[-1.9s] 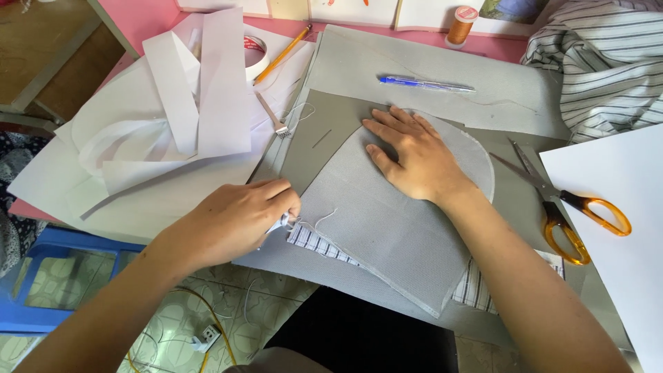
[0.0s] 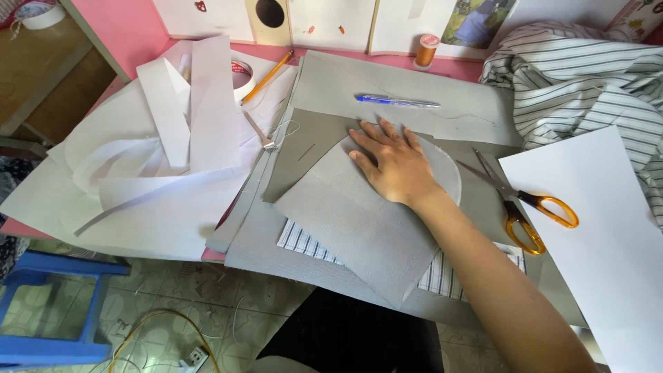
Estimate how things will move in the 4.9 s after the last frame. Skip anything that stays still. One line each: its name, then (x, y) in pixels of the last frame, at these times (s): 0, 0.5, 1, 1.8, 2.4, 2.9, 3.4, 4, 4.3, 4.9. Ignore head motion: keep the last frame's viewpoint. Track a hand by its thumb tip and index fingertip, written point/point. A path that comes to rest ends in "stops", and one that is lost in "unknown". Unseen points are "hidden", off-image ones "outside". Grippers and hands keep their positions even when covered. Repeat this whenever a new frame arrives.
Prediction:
rounded light gray fabric piece: (366, 212) (366, 212) (366, 212) (366, 212) (366, 212) (371, 210) (383, 222) (389, 220) (384, 215) (382, 219)
small crumpled striped fabric scrap: hidden (342, 282) (363, 251) (360, 251) (361, 251) (362, 254) (373, 313) (352, 286) (341, 280) (341, 284)
right hand: (352, 153)/(350, 134) (445, 103)/(439, 91) (401, 312)/(415, 295) (404, 318)/(398, 306) (395, 314)/(413, 285) (407, 304)/(416, 289) (431, 306)/(436, 290) (410, 316)/(414, 316) (418, 316)/(423, 313) (398, 312)/(394, 312)

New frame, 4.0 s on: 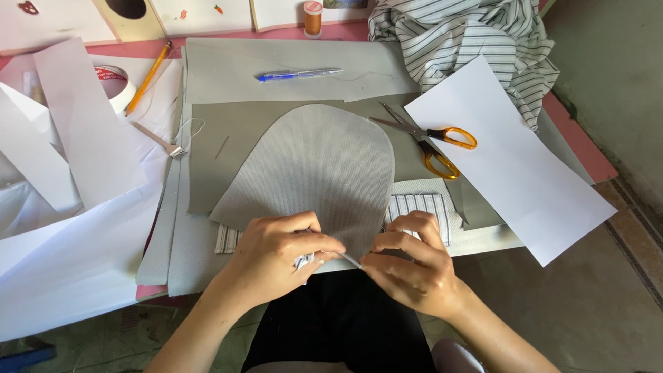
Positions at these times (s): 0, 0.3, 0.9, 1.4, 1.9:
left hand: (334, 246)/(339, 252) (313, 249)/(328, 256) (319, 255)/(328, 259) (320, 259)/(329, 260) (321, 262)/(327, 262)
right hand: (363, 264)/(366, 262) (370, 262)/(373, 257) (352, 266)/(349, 267) (346, 273)/(348, 264) (345, 275)/(349, 270)

